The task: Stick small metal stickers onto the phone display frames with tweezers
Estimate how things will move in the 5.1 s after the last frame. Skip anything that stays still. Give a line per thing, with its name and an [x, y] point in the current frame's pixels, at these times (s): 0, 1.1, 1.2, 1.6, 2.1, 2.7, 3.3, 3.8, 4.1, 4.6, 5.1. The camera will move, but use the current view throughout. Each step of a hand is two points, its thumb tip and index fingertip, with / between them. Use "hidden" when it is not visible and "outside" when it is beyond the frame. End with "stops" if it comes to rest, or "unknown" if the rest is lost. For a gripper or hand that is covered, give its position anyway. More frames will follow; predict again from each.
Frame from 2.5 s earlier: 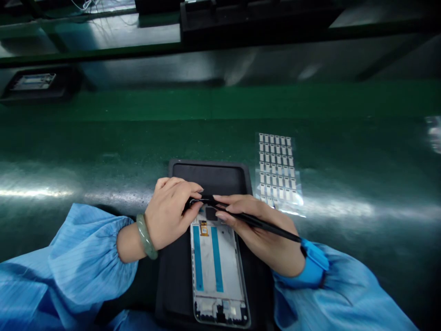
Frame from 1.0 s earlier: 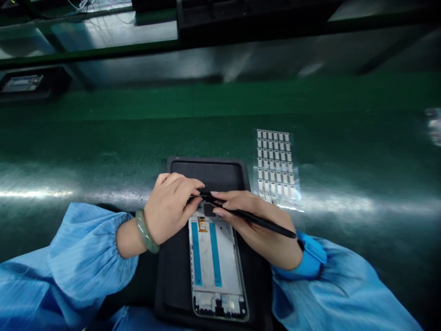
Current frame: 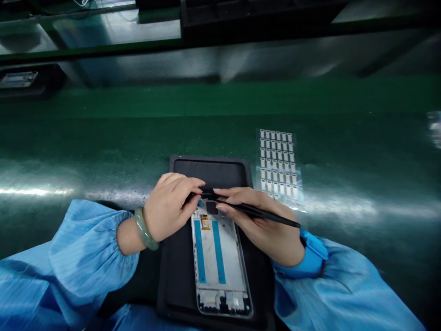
black tweezers: [253, 211] [251, 214] [251, 214] [251, 215] [252, 210] [252, 209] [256, 200] [264, 205] [262, 210] [246, 222] [249, 224]
right hand: [220, 207]/[226, 203] [218, 210]/[224, 208] [217, 211]/[223, 207] [218, 209]/[223, 207] [219, 208]/[224, 203] [220, 205]/[226, 202] [225, 199]/[233, 195] [229, 203]/[241, 199] [227, 207]/[238, 204] [220, 213]/[217, 210] [220, 215]/[221, 211]

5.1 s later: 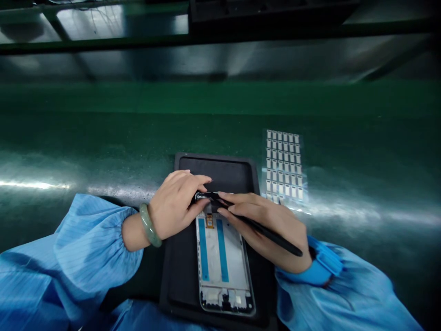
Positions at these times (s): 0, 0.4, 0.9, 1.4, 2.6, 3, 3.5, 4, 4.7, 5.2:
black tweezers: [255, 224] [255, 223] [259, 215] [259, 213] stops
left hand: [209, 197]/[214, 182] [207, 197]/[212, 182] [207, 191]/[213, 181] [205, 189]/[213, 181] [204, 192]/[215, 178] [204, 192]/[213, 180] [205, 189]/[213, 179] [204, 188]/[213, 178] [202, 191]/[215, 181] [205, 187]/[212, 179]
right hand: [224, 215]/[227, 211] [224, 214]/[227, 210] [224, 207]/[231, 205] [224, 207]/[230, 203] [223, 205]/[229, 203] [224, 206]/[230, 204] [224, 205]/[230, 202] [223, 206]/[231, 204] [223, 204]/[228, 203] [222, 205]/[227, 203]

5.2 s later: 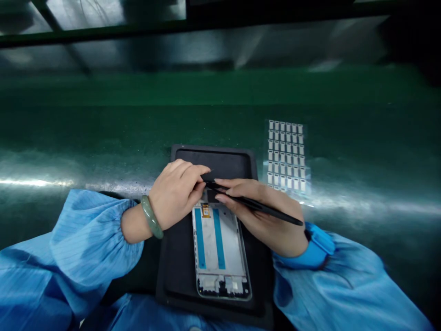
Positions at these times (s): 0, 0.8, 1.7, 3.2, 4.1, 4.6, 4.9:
black tweezers: [255, 204] [268, 183] [274, 177] [251, 180] [253, 186] [259, 182] [257, 186]
small metal sticker: hidden hidden [214, 182] [204, 189] stops
left hand: [203, 181]/[211, 172] [202, 189]/[206, 173] [201, 205]/[202, 187] [199, 206]/[204, 196] [200, 205]/[205, 194] stops
right hand: [221, 198]/[226, 196] [230, 183]/[241, 178] [243, 172]/[255, 174] [219, 180]/[230, 179] [220, 185]/[229, 180] [221, 181]/[234, 176] [219, 184]/[228, 179]

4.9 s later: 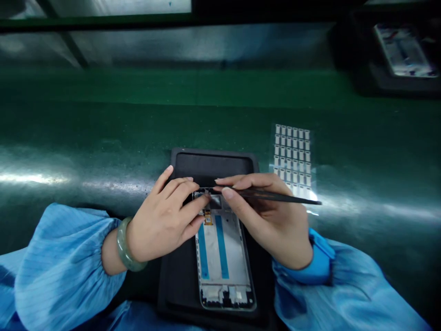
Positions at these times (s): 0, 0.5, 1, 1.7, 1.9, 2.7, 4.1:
black tweezers: [266, 196] [260, 195] [265, 196] [260, 195] [257, 195] stops
left hand: [203, 214]/[209, 198] [203, 213]/[209, 198] [203, 213]/[209, 195] [205, 211]/[206, 188] [204, 211]/[205, 188] [205, 226]/[207, 195] [205, 225]/[208, 195]
right hand: [225, 192]/[235, 186] [221, 192]/[229, 187] [225, 192]/[233, 188] [222, 191]/[229, 185] [219, 190]/[226, 186] [220, 188]/[222, 184] [219, 190]/[224, 188]

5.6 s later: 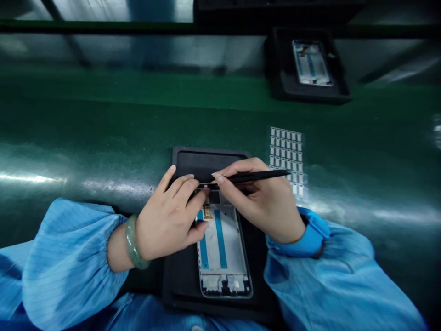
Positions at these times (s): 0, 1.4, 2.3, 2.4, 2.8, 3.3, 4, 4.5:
black foam tray: [215, 228] [223, 247] [170, 60] [180, 44] stops
phone display frame with blue strips: [222, 240] [230, 256] [161, 54] [162, 42] stops
black tweezers: [249, 177] outside [346, 195] [339, 194] [337, 195] [363, 198] [390, 202] [368, 197]
clear sheet of metal stickers: [287, 166] [287, 166] [287, 166] [287, 166] [287, 166] [305, 190] [301, 192] [301, 192]
small metal sticker: hidden hidden [280, 197] [280, 197] [280, 197] [298, 191] [330, 201] [317, 196]
left hand: [208, 220]/[208, 191] [271, 230]/[238, 209] [182, 117]/[186, 96] [231, 163]/[239, 142] [269, 212]/[277, 183] [297, 172]/[300, 125] [263, 114]/[262, 94] [233, 86]/[236, 91]
right hand: [220, 177]/[223, 175] [363, 179]/[405, 178] [318, 181]/[327, 188] [310, 182]/[319, 189] [306, 183]/[309, 186] [347, 185]/[348, 190] [373, 189]/[367, 193] [354, 186]/[348, 189]

